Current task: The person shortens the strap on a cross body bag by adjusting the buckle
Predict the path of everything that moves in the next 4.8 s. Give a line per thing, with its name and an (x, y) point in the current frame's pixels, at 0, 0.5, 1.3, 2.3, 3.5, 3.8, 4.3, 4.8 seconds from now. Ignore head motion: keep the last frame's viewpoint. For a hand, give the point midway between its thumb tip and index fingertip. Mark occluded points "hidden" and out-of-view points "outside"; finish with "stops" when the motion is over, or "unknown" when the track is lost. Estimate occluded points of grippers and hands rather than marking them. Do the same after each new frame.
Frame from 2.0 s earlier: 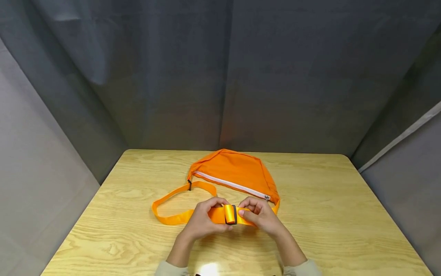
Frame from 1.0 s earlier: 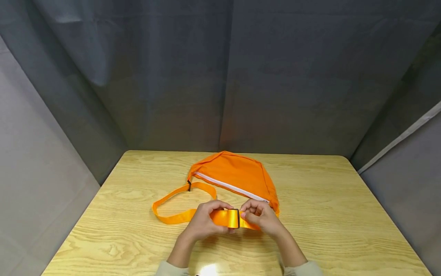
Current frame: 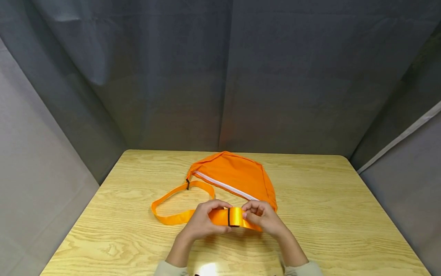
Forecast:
left hand: (238, 217) (236, 214) (235, 216) (235, 217) (225, 215) (228, 215) (222, 218) (231, 214)
right hand: (248, 213) (243, 213) (239, 217) (245, 216) stops

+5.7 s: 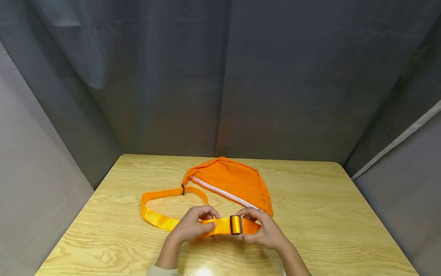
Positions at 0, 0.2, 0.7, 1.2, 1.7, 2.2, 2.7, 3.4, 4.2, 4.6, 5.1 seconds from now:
left hand: (224, 220) (221, 221) (231, 220) (235, 220) stops

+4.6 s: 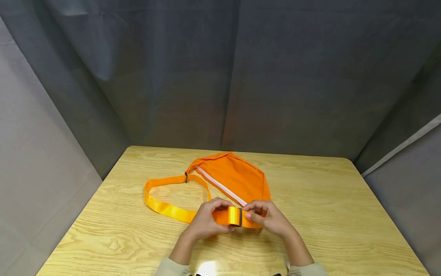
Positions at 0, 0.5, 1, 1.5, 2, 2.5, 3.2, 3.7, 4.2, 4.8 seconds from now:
left hand: (240, 216) (241, 216) (240, 214) (236, 213) (228, 214) (217, 212) (233, 212) (220, 210) (236, 212) (240, 212)

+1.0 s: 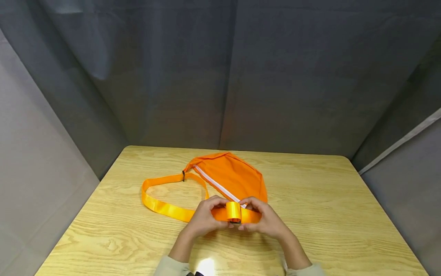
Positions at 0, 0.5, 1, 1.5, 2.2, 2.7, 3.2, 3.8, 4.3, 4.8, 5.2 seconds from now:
left hand: (239, 213) (235, 212) (227, 214) (215, 211) (231, 212) (218, 210) (234, 211) (238, 211) (230, 209) (219, 208) (219, 208)

